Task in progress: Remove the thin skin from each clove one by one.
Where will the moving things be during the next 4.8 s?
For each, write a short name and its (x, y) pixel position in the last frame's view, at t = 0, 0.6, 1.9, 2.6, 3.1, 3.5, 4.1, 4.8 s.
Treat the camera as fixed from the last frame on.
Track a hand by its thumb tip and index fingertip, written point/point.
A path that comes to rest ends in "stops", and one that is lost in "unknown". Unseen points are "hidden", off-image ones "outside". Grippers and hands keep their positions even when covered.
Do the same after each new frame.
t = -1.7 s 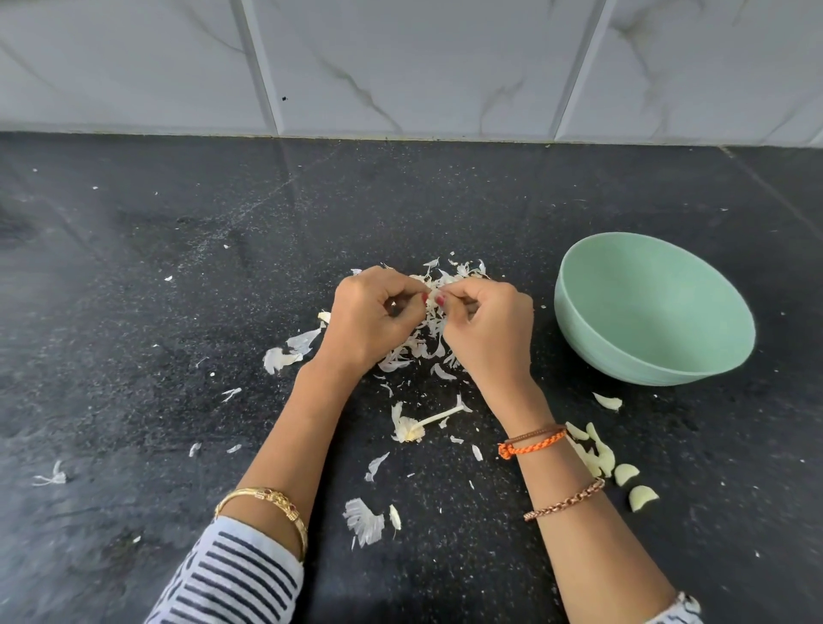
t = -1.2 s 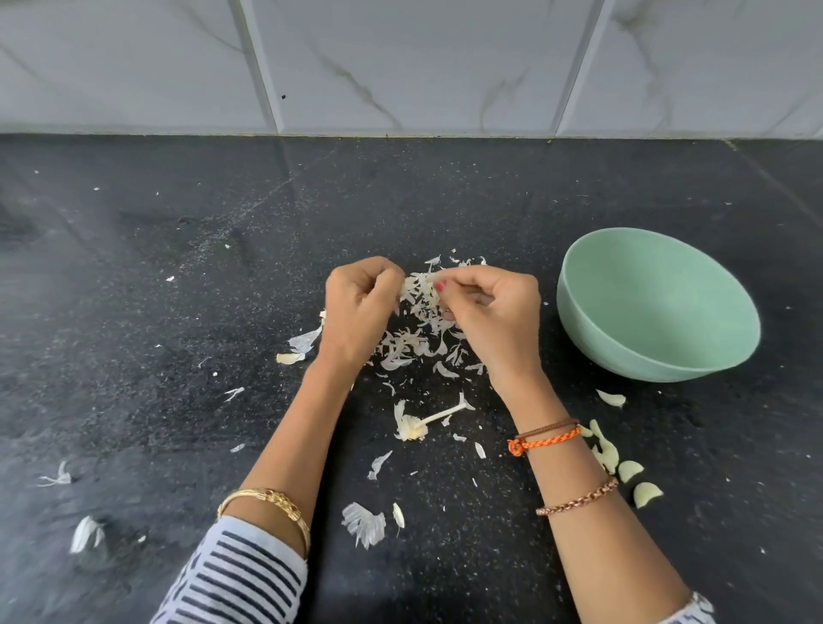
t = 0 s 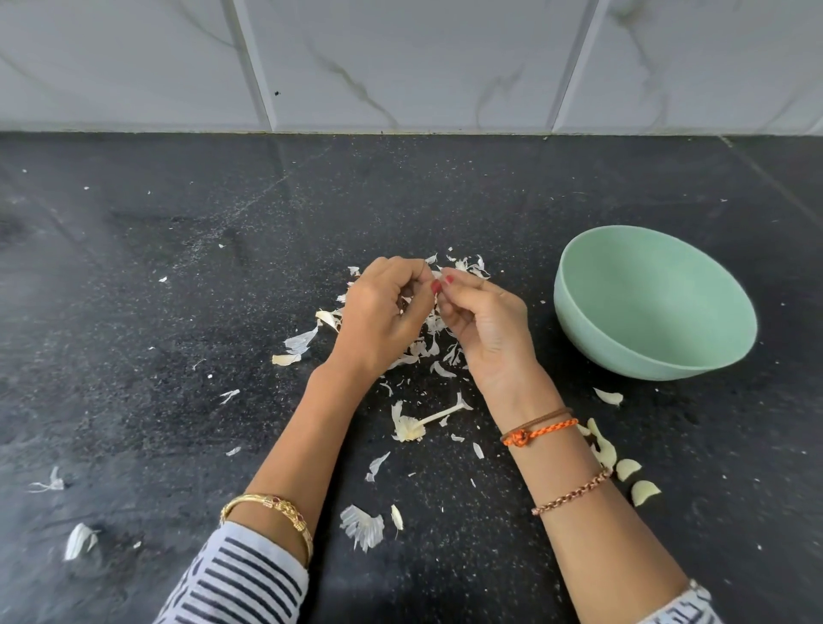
small garlic clove: (437, 278) (426, 266) hidden (408, 270) (499, 343) (575, 404) hidden hidden
slender garlic clove: (327, 318) (327, 318) (327, 318) (327, 318) (325, 317) (343, 317) (397, 309) (415, 259)
left hand: (432, 274)/(427, 291) (411, 261)/(407, 291) (402, 255)/(408, 270) (399, 253)/(393, 294) (324, 306)/(331, 284) (343, 312)/(340, 307) (397, 301)/(393, 280) (405, 263)/(406, 249)
right hand: (434, 285)/(436, 272) (438, 274)/(425, 263) (430, 261)/(424, 251) (428, 264)/(417, 261) (516, 341)/(499, 318) (589, 416)/(575, 393) (454, 341)/(451, 309) (425, 260)/(417, 250)

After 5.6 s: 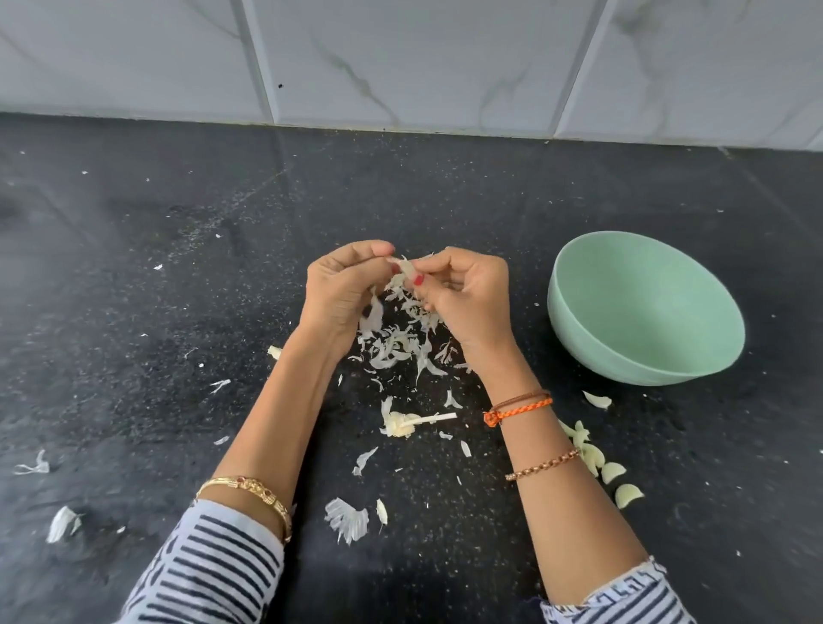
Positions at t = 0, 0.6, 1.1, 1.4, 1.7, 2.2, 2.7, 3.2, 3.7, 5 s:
slender garlic clove: (404, 268) (409, 266) (411, 270) (412, 267) (413, 270) (437, 250) (416, 260) (407, 270) (400, 261) (388, 253)
left hand: (392, 271)/(392, 253) (404, 259)/(405, 274) (405, 263)/(406, 279) (407, 259)/(404, 265) (407, 262)/(407, 284) (402, 262)/(405, 284) (418, 264)/(416, 262) (400, 248)/(411, 274) (392, 241)/(392, 259) (374, 234)/(377, 268)
right hand: (407, 274)/(403, 272) (420, 270)/(414, 257) (424, 269)/(416, 261) (422, 266)/(417, 255) (422, 270)/(414, 260) (433, 266)/(431, 252) (433, 255)/(424, 256) (418, 272)/(410, 276) (404, 257)/(404, 262) (433, 260)/(419, 248)

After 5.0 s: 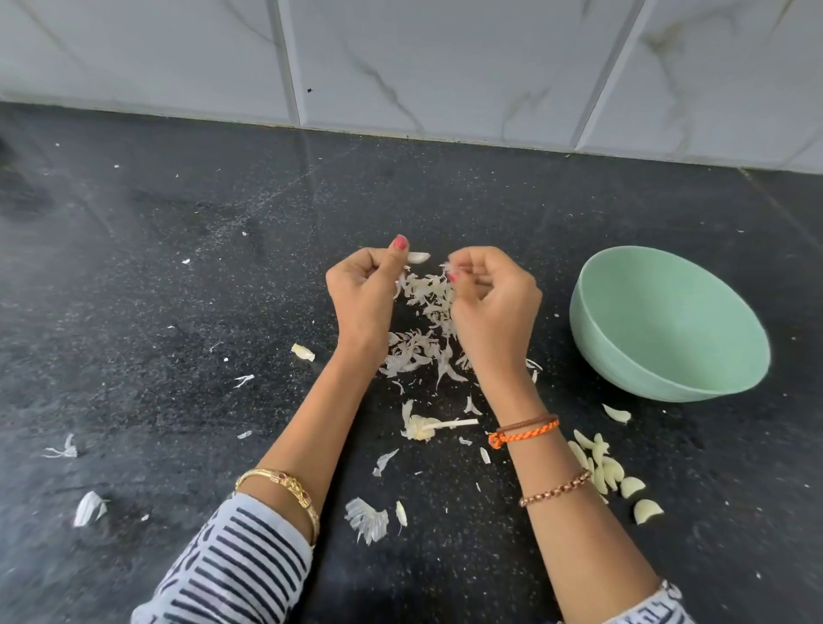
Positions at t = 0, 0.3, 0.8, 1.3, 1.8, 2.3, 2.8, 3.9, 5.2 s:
slender garlic clove: (417, 257) (431, 262) (431, 265) (446, 262) (447, 266) (444, 268) stops
left hand: (401, 238)/(404, 272) (419, 243)/(422, 271) (428, 260)/(406, 288) (434, 256)/(437, 256) (431, 271)/(437, 255) (419, 270)/(436, 251) (427, 270)/(434, 240) (417, 246)/(435, 280) (434, 261)/(439, 275)
right hand: (459, 267)/(446, 254) (441, 263)/(433, 254) (443, 264)/(439, 275) (443, 267)/(438, 257) (449, 267)/(441, 263) (445, 271)/(435, 268) (444, 276)/(437, 272) (455, 274)/(441, 264) (448, 274)/(437, 262)

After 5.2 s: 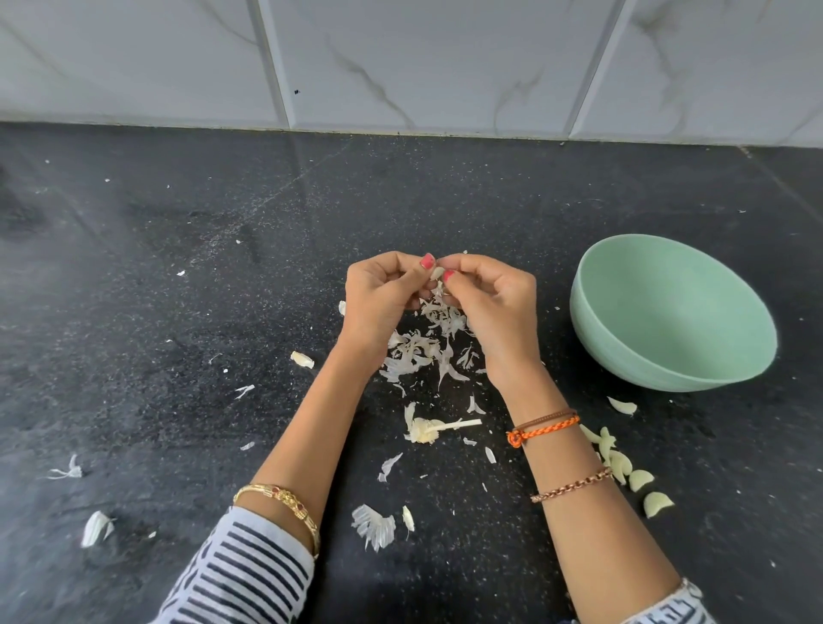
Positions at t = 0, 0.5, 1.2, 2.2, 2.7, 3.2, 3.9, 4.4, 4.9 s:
slender garlic clove: (437, 273) hidden hidden hidden (638, 455) stops
pale garlic clove: (302, 359) (302, 359) (302, 359) (302, 359) (316, 354) (401, 313) (431, 276) (424, 279) (433, 277)
left hand: (429, 260)/(435, 274) (406, 241)/(407, 286) (415, 269)/(425, 283) (424, 339)/(418, 345) (304, 352)/(312, 344) (383, 310)/(391, 299) (425, 278)/(422, 267) (418, 280)/(410, 274) (431, 284)/(429, 270)
right hand: (444, 273)/(432, 262) (437, 287)/(434, 261) (467, 281)/(464, 263) (584, 418)/(568, 393) (392, 357)/(376, 351) (409, 314)/(394, 313) (434, 277)/(434, 266) (439, 274)/(432, 285) (451, 284)/(440, 263)

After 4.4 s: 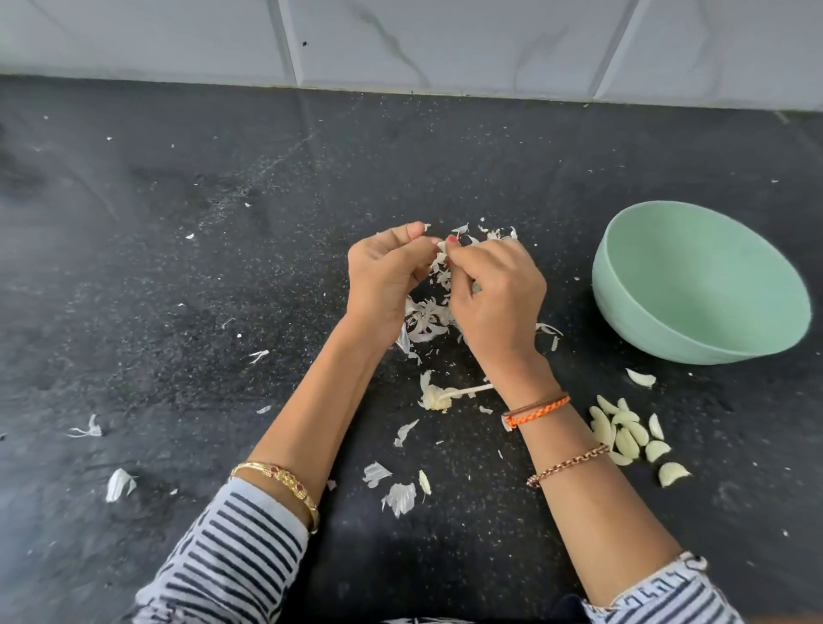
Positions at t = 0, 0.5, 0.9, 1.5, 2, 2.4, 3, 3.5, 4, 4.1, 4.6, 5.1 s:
pale garlic clove: (442, 244) (451, 243) (448, 247) (432, 249) (449, 252) (447, 250) (452, 261) (451, 250) (484, 232) (467, 243) (454, 255) (456, 249)
left hand: (436, 246)/(428, 240) (449, 250)/(447, 235) (442, 257)/(431, 248) (424, 266)/(416, 258) (440, 262)/(431, 266) (441, 256)/(428, 257) (440, 267)/(434, 261) (441, 236)/(456, 250) (433, 227)/(429, 271) (447, 229)/(443, 273) (440, 250)/(450, 256) (419, 245)/(430, 254)
right hand: (457, 239)/(450, 252) (469, 251)/(458, 229) (469, 246)/(453, 237) (465, 247)/(446, 235) (454, 261)/(453, 238) (463, 250)/(455, 260) (454, 267)/(441, 287) (457, 256)/(443, 255) (477, 239)/(468, 231) (474, 245)/(454, 239) (469, 253)/(455, 263) (465, 250)/(448, 239)

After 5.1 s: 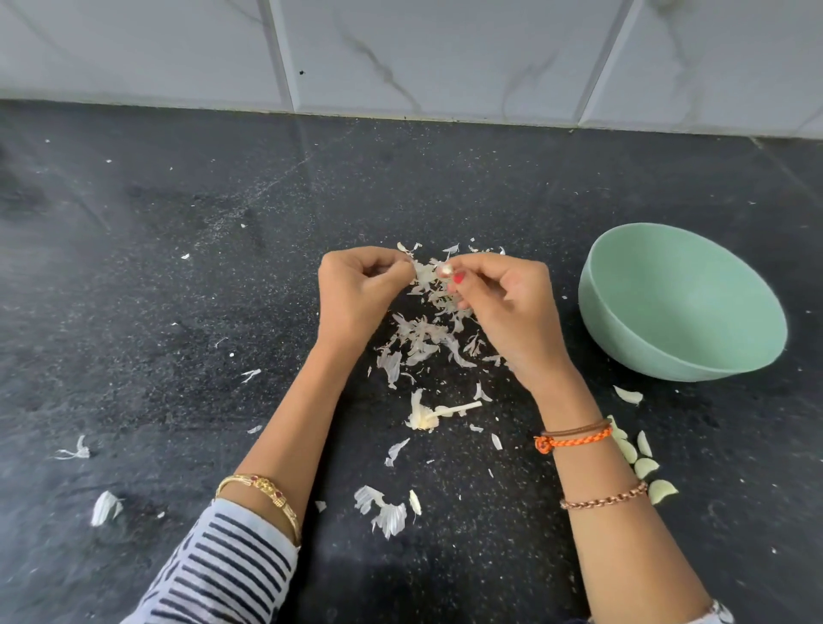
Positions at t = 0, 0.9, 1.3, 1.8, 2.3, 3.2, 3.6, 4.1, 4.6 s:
pale garlic clove: (445, 270) (457, 274) (465, 270) (446, 274) (446, 276) (437, 267) (444, 273) (454, 279) (439, 276)
left hand: (410, 265)/(420, 274) (447, 276)/(461, 263) (437, 265)/(443, 281) (439, 257)/(447, 279) (442, 255)/(442, 280) (431, 254)/(437, 262) (443, 256)/(448, 259) (449, 264)/(450, 283) (435, 254)/(438, 270)
right hand: (455, 270)/(438, 260) (465, 273)/(450, 282) (473, 268)/(459, 263) (454, 274)/(444, 284) (443, 284)/(462, 301) (445, 268)/(430, 271) (448, 279)/(440, 296) (458, 282)/(452, 305) (445, 286)/(448, 289)

